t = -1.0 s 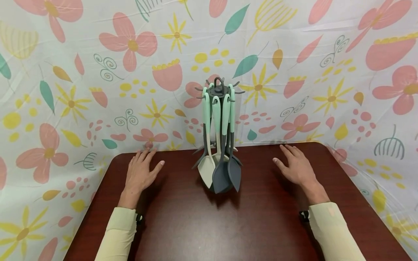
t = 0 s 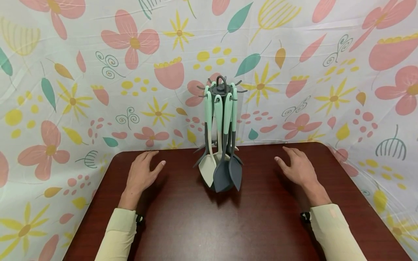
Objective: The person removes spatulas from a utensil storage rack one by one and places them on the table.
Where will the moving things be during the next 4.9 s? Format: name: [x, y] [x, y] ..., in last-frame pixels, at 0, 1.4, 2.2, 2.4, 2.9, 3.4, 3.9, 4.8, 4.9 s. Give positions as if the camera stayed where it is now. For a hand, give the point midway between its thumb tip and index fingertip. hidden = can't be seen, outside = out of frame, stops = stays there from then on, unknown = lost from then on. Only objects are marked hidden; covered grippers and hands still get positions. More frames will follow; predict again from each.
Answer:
left hand: [168, 156] [197, 145] [212, 140] [215, 139] [219, 137] [223, 137] stops
right hand: [287, 152] [268, 141] [257, 141] [255, 140] [250, 140] [243, 141] stops

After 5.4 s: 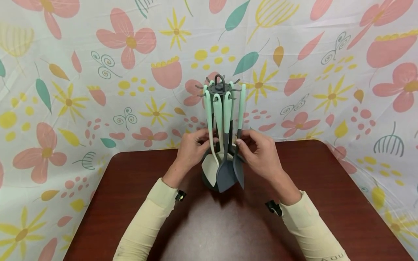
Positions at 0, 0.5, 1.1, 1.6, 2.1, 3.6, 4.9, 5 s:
dark grey spatula with mint handle: [239, 136] [240, 137] [242, 139] [243, 142] [245, 146] [257, 154] [258, 160] [258, 160]
right hand: [244, 139] [245, 141] [246, 144] [247, 147] [249, 151] [262, 157] [263, 162] [263, 162]

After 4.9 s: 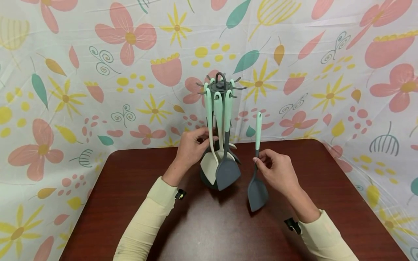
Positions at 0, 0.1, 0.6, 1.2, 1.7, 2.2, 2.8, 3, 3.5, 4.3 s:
dark grey spatula with mint handle: [257, 158] [257, 158] [256, 161] [255, 166] [255, 171] [255, 174] [255, 178] [256, 180] [256, 182] [256, 184]
right hand: [262, 160] [262, 160] [262, 163] [262, 166] [261, 170] [261, 171] [262, 176] stops

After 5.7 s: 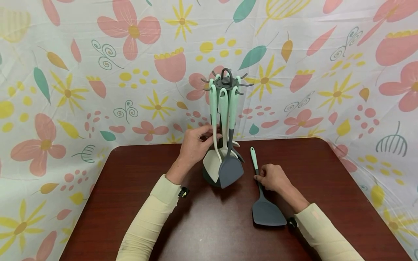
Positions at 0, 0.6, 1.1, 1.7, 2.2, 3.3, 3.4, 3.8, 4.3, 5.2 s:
dark grey spatula with mint handle: [241, 157] [241, 157] [241, 157] [241, 157] [241, 157] [235, 131] [236, 131] [236, 131] [236, 128] [237, 124]
right hand: [265, 179] [266, 171] [260, 152] [250, 131] [242, 128] [237, 134] [237, 134] [237, 134] [238, 134] [239, 132]

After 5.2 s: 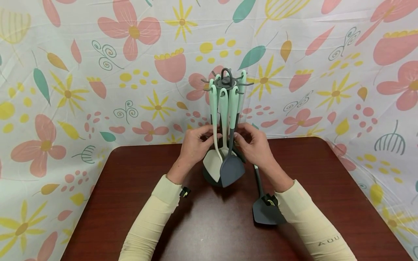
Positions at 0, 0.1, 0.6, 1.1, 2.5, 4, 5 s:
dark grey spatula with mint handle: [237, 123] [237, 123] [237, 123] [238, 124] [247, 127] [256, 134] [263, 142]
right hand: [239, 131] [240, 131] [240, 131] [241, 131] [250, 136] [258, 146] [265, 153]

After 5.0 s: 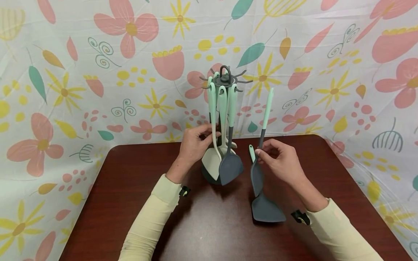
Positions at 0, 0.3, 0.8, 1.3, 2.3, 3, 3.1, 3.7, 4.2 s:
dark grey spatula with mint handle: [262, 140] [262, 144] [263, 154] [265, 161] [265, 169] [264, 173] [265, 174] [263, 177] [263, 178]
right hand: [264, 151] [266, 154] [269, 164] [271, 169] [272, 175] [271, 179] [271, 179] [270, 183] [271, 184]

